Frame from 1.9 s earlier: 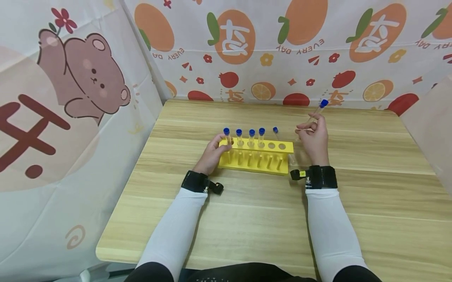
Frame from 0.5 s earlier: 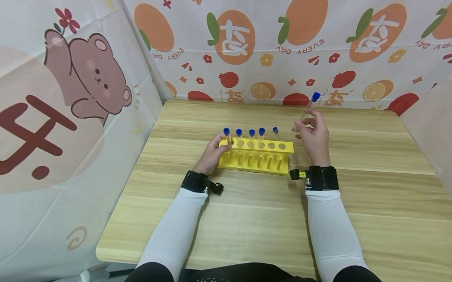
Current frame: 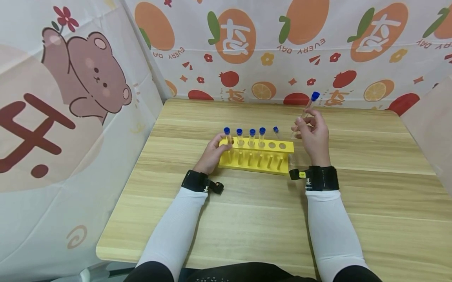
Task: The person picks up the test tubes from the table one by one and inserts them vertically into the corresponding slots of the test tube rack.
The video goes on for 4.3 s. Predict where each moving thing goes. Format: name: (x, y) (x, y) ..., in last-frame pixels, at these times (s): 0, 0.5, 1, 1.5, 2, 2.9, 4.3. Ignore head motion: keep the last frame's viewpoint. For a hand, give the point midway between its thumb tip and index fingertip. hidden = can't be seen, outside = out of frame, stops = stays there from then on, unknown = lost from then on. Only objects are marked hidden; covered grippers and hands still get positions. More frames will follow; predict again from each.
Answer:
right hand: (290, 113) (289, 112) (289, 112) (288, 112) (288, 112) (287, 114) (281, 116)

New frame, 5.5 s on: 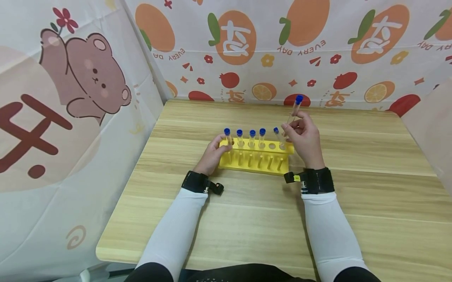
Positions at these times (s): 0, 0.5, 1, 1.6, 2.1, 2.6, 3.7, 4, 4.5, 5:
clear test tube with blue cap: (290, 120) (290, 120) (288, 122) (284, 122) (282, 123) (282, 123) (280, 122) (280, 122) (280, 128) (277, 134)
right hand: (276, 118) (275, 118) (273, 119) (270, 120) (268, 121) (267, 121) (269, 113) (271, 112) (271, 118) (267, 121)

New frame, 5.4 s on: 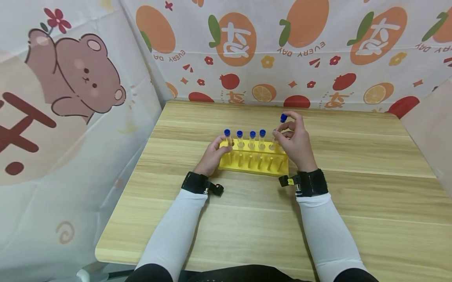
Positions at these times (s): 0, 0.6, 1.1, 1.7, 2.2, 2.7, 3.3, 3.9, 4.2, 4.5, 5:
clear test tube with blue cap: (276, 136) (275, 138) (273, 141) (273, 143) (272, 145) (272, 146) (272, 147) stops
right hand: (268, 122) (266, 123) (264, 125) (262, 129) (261, 131) (260, 133) (259, 134) (260, 133) (260, 134) (258, 136) (258, 139)

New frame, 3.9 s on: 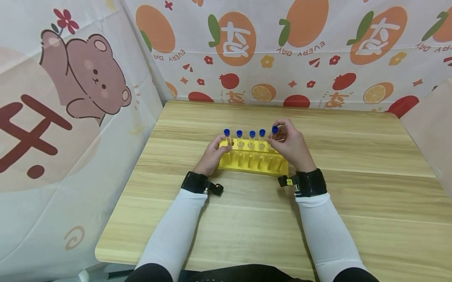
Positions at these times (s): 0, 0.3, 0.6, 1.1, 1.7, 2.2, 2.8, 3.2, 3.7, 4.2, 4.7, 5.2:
right hand: (259, 133) (259, 133) (258, 135) (257, 138) (257, 137) (256, 137) (256, 135) (259, 132) (268, 125) (276, 122) (283, 122) (281, 129)

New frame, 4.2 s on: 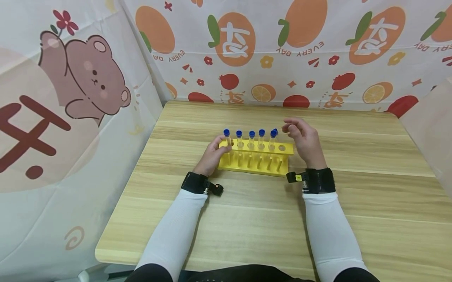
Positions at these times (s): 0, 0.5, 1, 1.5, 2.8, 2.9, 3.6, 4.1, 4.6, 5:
clear test tube with blue cap: (282, 145) (282, 145) (282, 145) (282, 145) (282, 145) (282, 145) (284, 146) (286, 145) (293, 140) (300, 133)
right hand: (275, 122) (283, 122) (280, 129) (280, 137) (279, 145) (279, 145) (280, 144) (280, 144) (284, 139) (289, 130)

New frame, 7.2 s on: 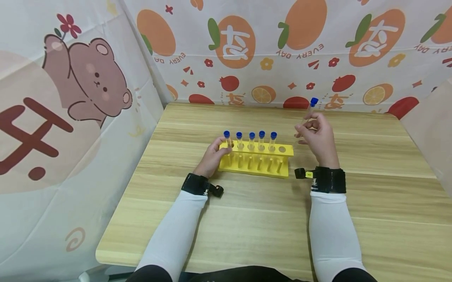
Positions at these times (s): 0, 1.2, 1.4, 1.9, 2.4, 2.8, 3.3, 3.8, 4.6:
clear test tube with blue cap: (304, 121) (289, 130) (289, 132) (289, 132) (286, 133) (285, 139) (284, 142) (283, 145) (283, 147)
right hand: (289, 121) (273, 129) (272, 129) (275, 124) (277, 122) (274, 126) (274, 128) (274, 130) (273, 134)

